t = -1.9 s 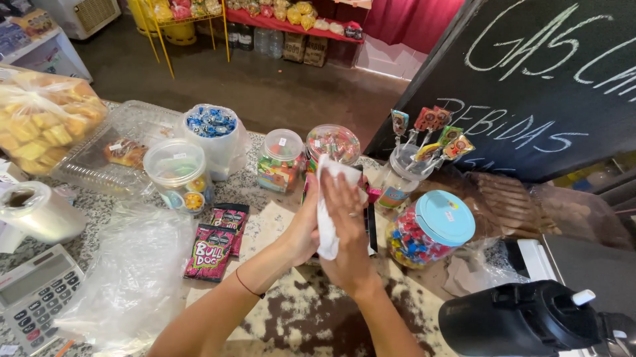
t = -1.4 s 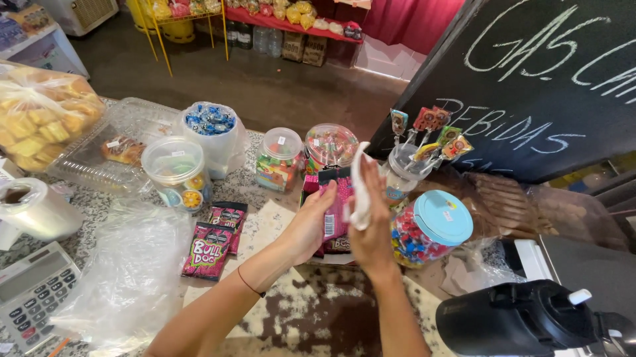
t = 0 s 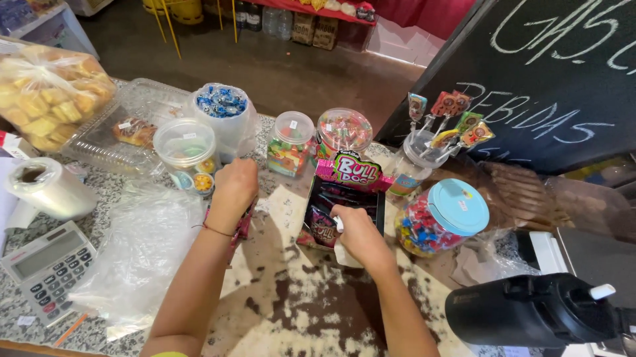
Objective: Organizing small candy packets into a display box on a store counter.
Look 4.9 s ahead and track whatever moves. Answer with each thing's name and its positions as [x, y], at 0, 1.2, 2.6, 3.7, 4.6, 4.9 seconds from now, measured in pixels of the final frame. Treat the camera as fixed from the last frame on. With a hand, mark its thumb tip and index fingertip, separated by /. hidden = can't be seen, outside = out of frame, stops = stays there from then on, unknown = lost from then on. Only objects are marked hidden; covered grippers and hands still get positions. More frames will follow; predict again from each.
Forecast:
white paper towel: [343, 241] [331, 230] [344, 190] [323, 188] [362, 198] [357, 211]
pink Bull Dog candy packet: [245, 212] [312, 181] hidden [303, 150] [348, 156] [336, 169]
left hand: [248, 179]/[248, 184] [313, 180]/[318, 174] [331, 162]/[352, 169] [279, 139]/[318, 132] [357, 174]/[330, 132] [351, 165]/[358, 157]
right hand: [349, 233]/[328, 220] [319, 217]/[333, 182] [341, 204]/[342, 169] [321, 213]/[319, 178] [347, 205]/[344, 186] [341, 190]/[347, 180]

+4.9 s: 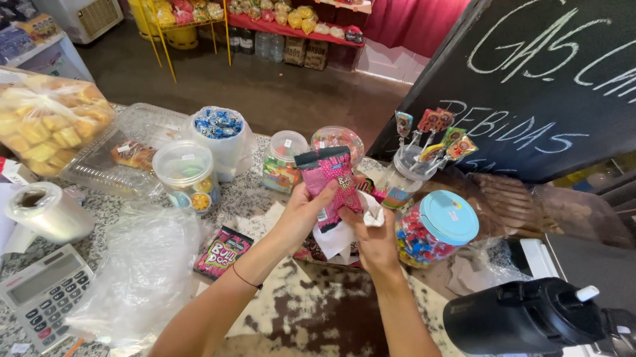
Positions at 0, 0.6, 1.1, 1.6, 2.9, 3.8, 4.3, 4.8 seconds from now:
white paper towel: [350, 224] [385, 204] [335, 208] [335, 204] [372, 229] [370, 217] [344, 213] [324, 195]
pink Bull Dog candy packet: [329, 184] [312, 175] [327, 182] hidden hidden hidden hidden hidden
pink Bull Dog candy packet: [223, 254] [223, 254] [223, 254] [223, 254] [229, 259] [265, 222] [284, 201] [307, 177]
left hand: [343, 181]/[349, 173] [315, 166]/[319, 158] [314, 178]/[338, 198] [328, 174]/[347, 177] [247, 249]/[233, 236] [270, 226]/[259, 225] [327, 174]/[350, 190] [295, 163]/[325, 167]
right hand: [334, 205]/[339, 195] [381, 207]/[381, 184] [311, 236]/[333, 181] [311, 241]/[326, 183] [374, 231]/[354, 227] [356, 233]/[359, 204] [339, 211]/[342, 198] [313, 218]/[307, 188]

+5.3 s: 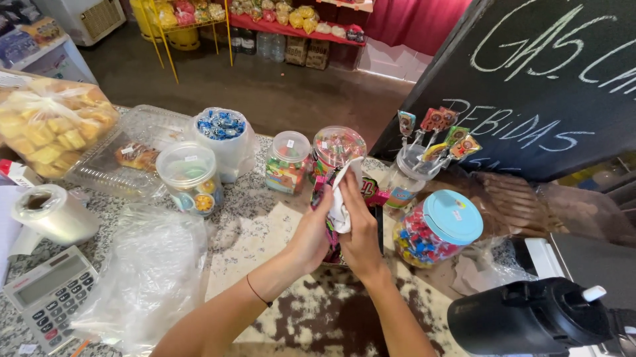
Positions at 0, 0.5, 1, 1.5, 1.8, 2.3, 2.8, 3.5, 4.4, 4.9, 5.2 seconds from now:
white paper towel: [341, 198] [310, 210] [351, 195] [375, 219] [368, 215] [399, 201] [328, 211] [351, 206] [389, 316] [399, 318] [399, 318]
pink Bull Dog candy packet: [324, 198] [286, 176] [301, 183] [338, 176] [324, 181] [309, 173] [317, 172] [335, 201] [328, 211] [352, 239] [332, 247]
left hand: [334, 180]/[339, 177] [263, 156]/[292, 140] [272, 156]/[303, 146] [327, 180]/[327, 153] [325, 182]/[331, 173] [308, 165]/[320, 154] [299, 166]/[328, 167] [331, 191]/[350, 193] [309, 197]/[335, 186] [351, 250]/[336, 201] [320, 241]/[332, 236]
right hand: [338, 206]/[337, 176] [294, 238]/[292, 204] [340, 209]/[342, 180] [368, 204]/[362, 199] [347, 200]/[361, 193] [395, 203]/[400, 194] [323, 213]/[322, 186] [334, 230]/[350, 176] [357, 356]/[371, 292] [350, 264]/[354, 262] [345, 258]/[345, 247]

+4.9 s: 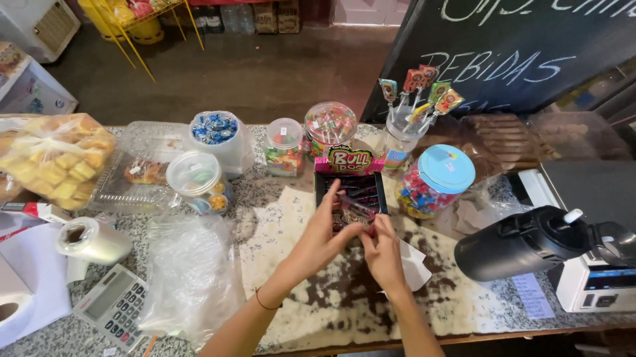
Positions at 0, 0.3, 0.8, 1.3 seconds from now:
pink Bull Dog candy packet: [356, 211] [341, 220] [339, 223] [345, 222]
left hand: [357, 222]/[336, 181] [329, 217]/[338, 210] [322, 217]/[335, 209] [334, 215]/[334, 194]
right hand: [359, 231]/[362, 228] [354, 226]/[352, 217] [346, 230]/[349, 219] [377, 209]/[381, 193]

